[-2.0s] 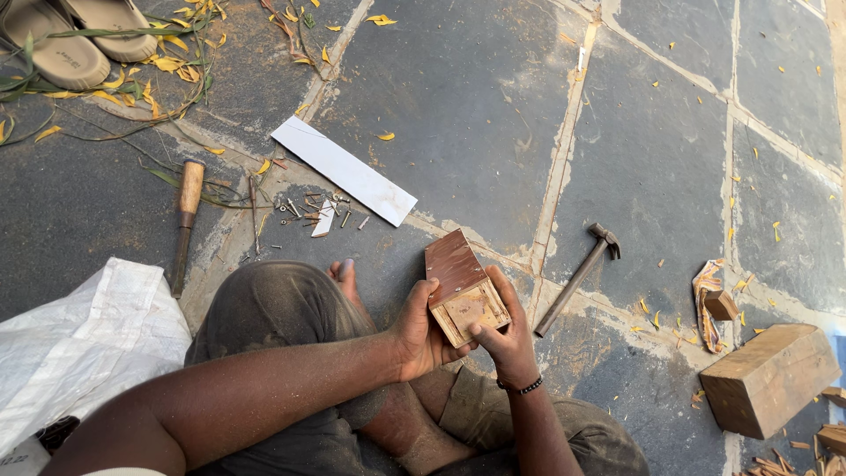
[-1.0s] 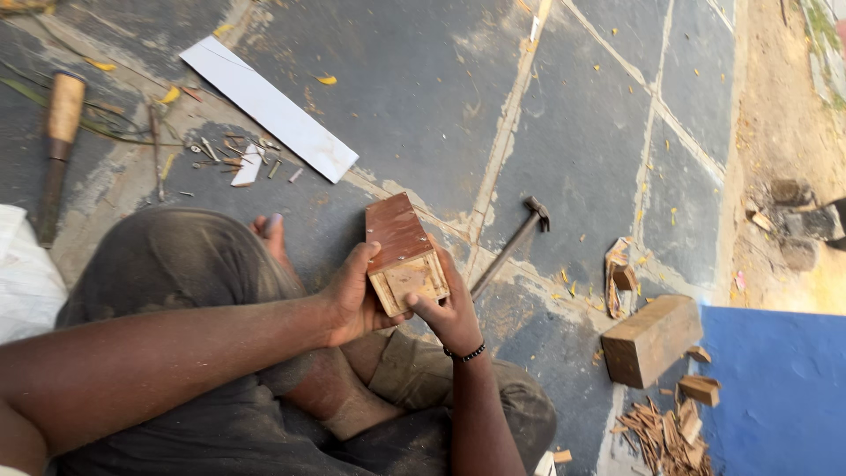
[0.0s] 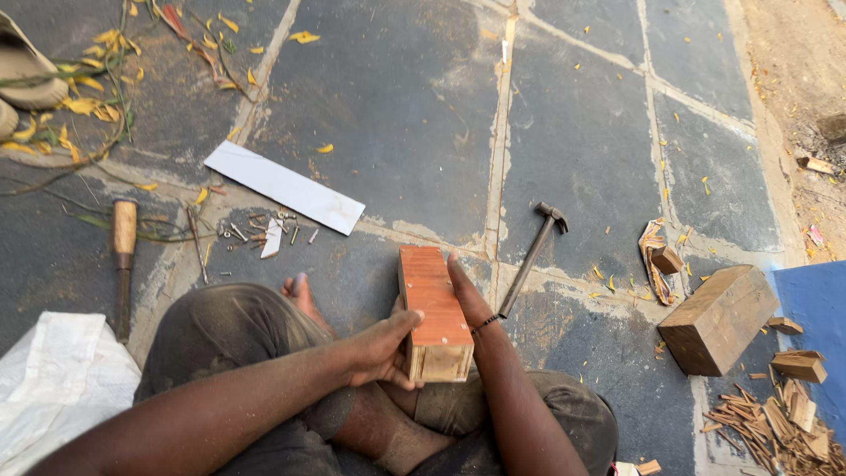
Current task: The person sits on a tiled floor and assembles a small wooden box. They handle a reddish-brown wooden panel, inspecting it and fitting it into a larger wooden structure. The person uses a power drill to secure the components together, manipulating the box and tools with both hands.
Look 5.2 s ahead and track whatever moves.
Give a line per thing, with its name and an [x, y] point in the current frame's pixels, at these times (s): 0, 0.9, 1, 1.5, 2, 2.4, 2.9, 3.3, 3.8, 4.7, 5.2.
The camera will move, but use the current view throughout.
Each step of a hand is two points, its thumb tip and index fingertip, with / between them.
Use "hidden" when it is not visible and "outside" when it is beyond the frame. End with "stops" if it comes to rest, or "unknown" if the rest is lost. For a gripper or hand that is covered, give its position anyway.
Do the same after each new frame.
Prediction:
wooden box with reddish-brown panel: [435, 312] [426, 284] [428, 290] [428, 285] [439, 291] [439, 280] [422, 270] [408, 291] [405, 298] [397, 291] [395, 279]
left hand: [425, 306]/[428, 327] [405, 311]/[405, 235] [415, 319]/[411, 249] [421, 295]/[420, 237] [415, 287]/[411, 254] [432, 320]/[418, 234] [420, 294]/[409, 237] [410, 273]/[395, 237] [412, 278]/[391, 244] [402, 264]/[373, 240] [379, 235]/[371, 232]
right hand: [454, 258]/[422, 265] [426, 302]/[439, 253] [427, 305]/[435, 263] [466, 262]/[451, 266] [423, 337]/[454, 243] [417, 314]/[447, 243] [416, 296]/[424, 262] [415, 277]/[415, 247] [418, 282]/[417, 255] [404, 290]/[413, 258] [400, 310]/[409, 268]

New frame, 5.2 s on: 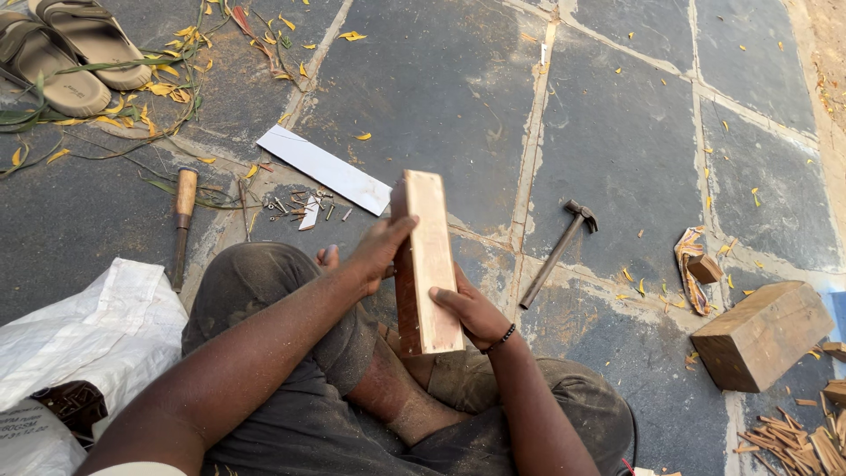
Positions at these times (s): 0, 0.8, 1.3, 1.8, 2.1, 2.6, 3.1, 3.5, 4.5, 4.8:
left hand: [414, 220]/[405, 222] [406, 232]/[419, 252] [407, 233]/[421, 254] [408, 232]/[418, 251] [406, 235]/[416, 247] [415, 239]/[409, 243] [418, 240]/[408, 242] [418, 241]/[408, 244] [430, 248]/[430, 233] [427, 247]/[425, 239]
right hand: [429, 291]/[439, 257] [475, 259]/[435, 270] [475, 260]/[434, 273] [475, 261]/[436, 273] [471, 262]/[433, 274] [474, 263]/[434, 273] [475, 263]/[433, 277] [475, 262]/[435, 277] stops

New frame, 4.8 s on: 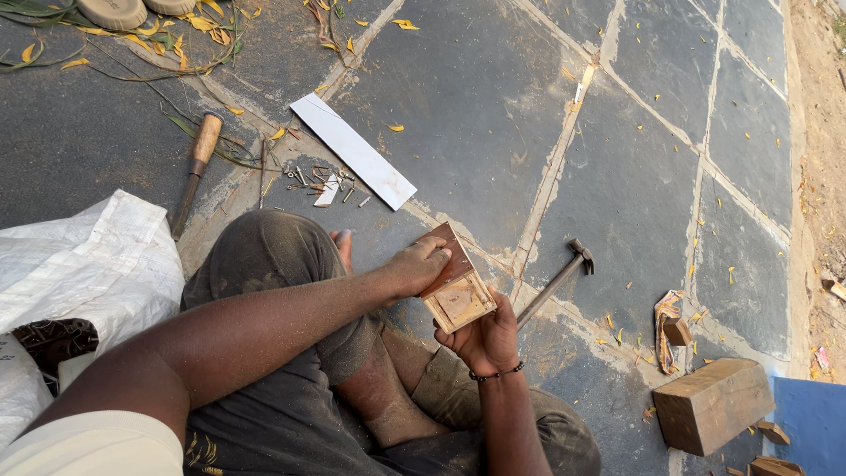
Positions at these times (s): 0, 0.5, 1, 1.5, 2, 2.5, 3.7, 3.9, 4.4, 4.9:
wooden box with reddish-brown panel: [452, 276] [455, 274] [456, 274] [458, 274] [454, 273] [430, 277] [470, 278] [474, 277] [479, 290] [480, 292]
left hand: [445, 252]/[441, 243] [455, 248]/[454, 249] [454, 247]/[459, 248] [456, 247]/[455, 249] [450, 256]/[458, 239] [448, 240]/[443, 236] [465, 270]/[463, 233] [466, 273]/[467, 237] [459, 303]/[474, 251] [451, 322]/[478, 255]
right hand: [492, 288]/[452, 282] [488, 298]/[447, 279] [489, 297]/[449, 276] [492, 296]/[451, 275] [493, 293]/[450, 276] [459, 292]/[438, 273] [484, 284]/[496, 255] [484, 282]/[500, 257] [519, 283]/[534, 251] [514, 296]/[531, 266]

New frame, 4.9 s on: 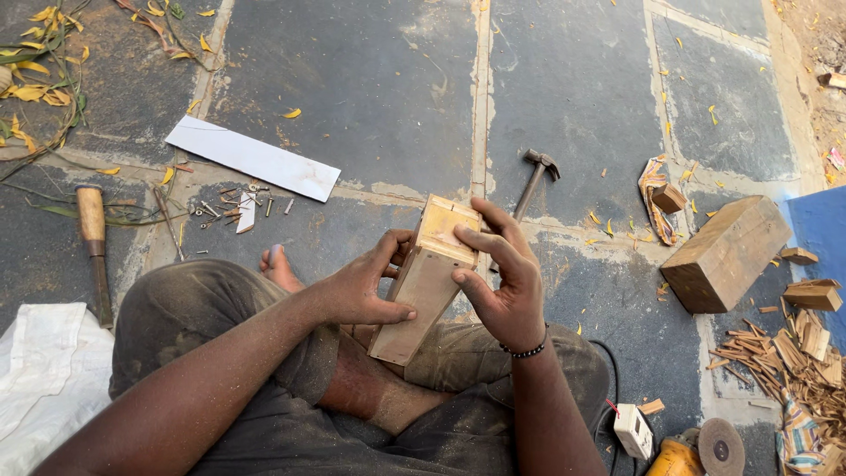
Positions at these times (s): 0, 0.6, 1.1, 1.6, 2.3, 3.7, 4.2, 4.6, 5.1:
wooden box with reddish-brown panel: [424, 278] [428, 283] [375, 247] [399, 241] [398, 223] [391, 228] [224, 148] outside outside
left hand: [414, 316]/[415, 233] [412, 330]/[425, 237] [392, 255]/[370, 258] [393, 231]/[375, 228] [384, 212]/[382, 197] [393, 234]/[376, 247] [282, 182]/[281, 155] outside outside
right hand: [450, 275]/[459, 233] [448, 266]/[470, 209] [406, 247]/[408, 236] [425, 240]/[417, 236] [427, 245]/[433, 220] [437, 236]/[421, 233] [431, 240]/[411, 234] [411, 231]/[392, 227] [404, 217]/[392, 217]

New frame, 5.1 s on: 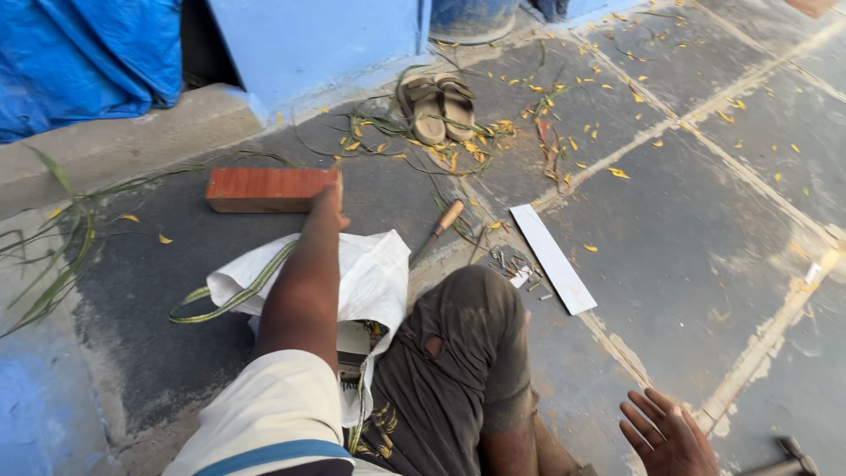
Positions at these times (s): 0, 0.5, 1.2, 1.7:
chisel with wooden handle: [436, 233] [436, 233] [513, 219] [693, 466]
left hand: [332, 175]/[328, 195] [417, 219]/[406, 210] [511, 236]/[516, 226] [613, 442]/[630, 455]
right hand: [675, 402]/[650, 391] [620, 407]/[605, 390] [655, 432]/[641, 415] [653, 428]/[652, 430]

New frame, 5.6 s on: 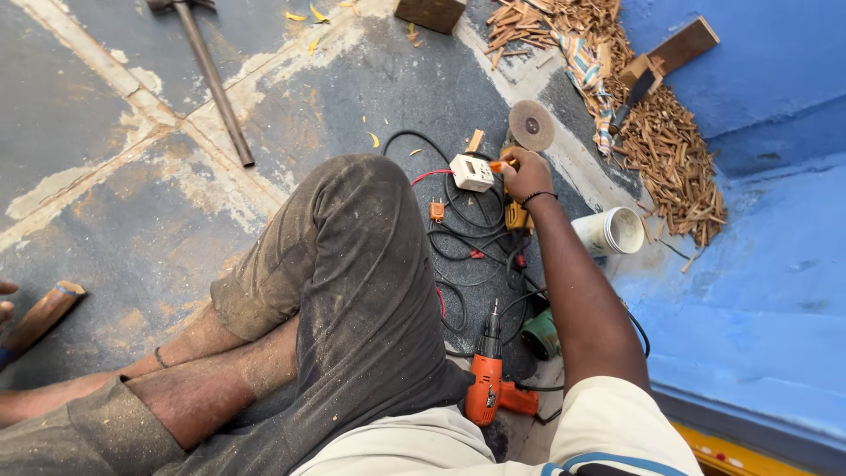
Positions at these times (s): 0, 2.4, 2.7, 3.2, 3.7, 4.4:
orange power plug: [500, 167] [501, 152] hidden hidden hidden [463, 196]
left hand: [41, 272]/[21, 267] [38, 276]/[14, 264] outside outside outside [50, 287]/[74, 243]
right hand: [505, 167]/[507, 161] [503, 148]/[499, 147] [474, 150]/[481, 141] outside [16, 350]/[12, 326] [178, 174]/[177, 158]

